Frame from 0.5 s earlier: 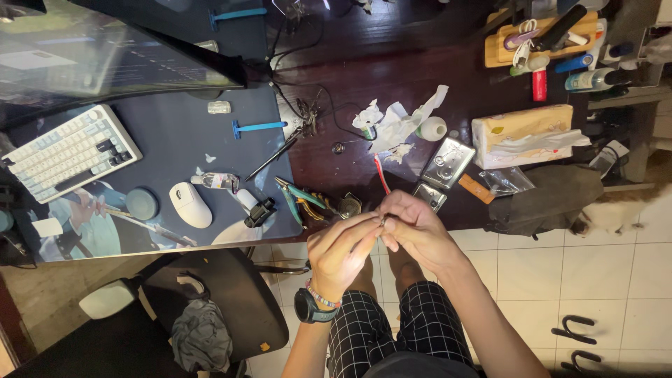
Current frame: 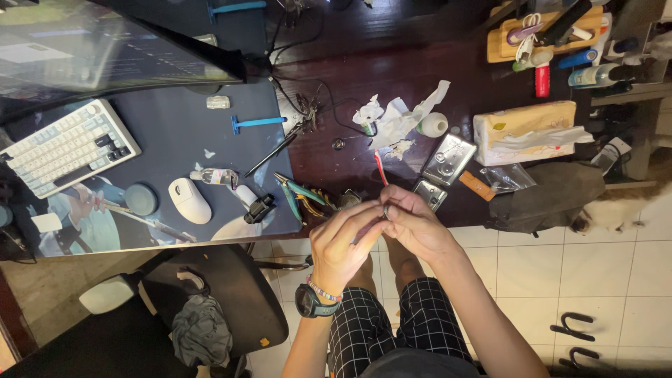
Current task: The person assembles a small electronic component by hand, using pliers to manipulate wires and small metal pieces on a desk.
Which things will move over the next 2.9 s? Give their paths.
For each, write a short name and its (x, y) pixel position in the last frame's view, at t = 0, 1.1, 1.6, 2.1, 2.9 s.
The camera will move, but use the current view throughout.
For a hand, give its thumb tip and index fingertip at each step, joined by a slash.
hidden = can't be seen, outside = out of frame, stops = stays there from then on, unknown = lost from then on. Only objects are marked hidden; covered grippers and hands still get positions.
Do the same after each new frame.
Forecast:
small metal ring piece: (385, 210) (387, 196) (386, 195) (396, 191) (400, 197)
left hand: (385, 221)/(377, 207) (350, 220)/(344, 204) (351, 208)/(347, 193) (360, 203)/(354, 181) (368, 215)/(353, 192)
right hand: (391, 210)/(384, 201) (394, 196)/(388, 187) (394, 197)/(389, 187) (404, 193)/(400, 183) (409, 199)/(403, 183)

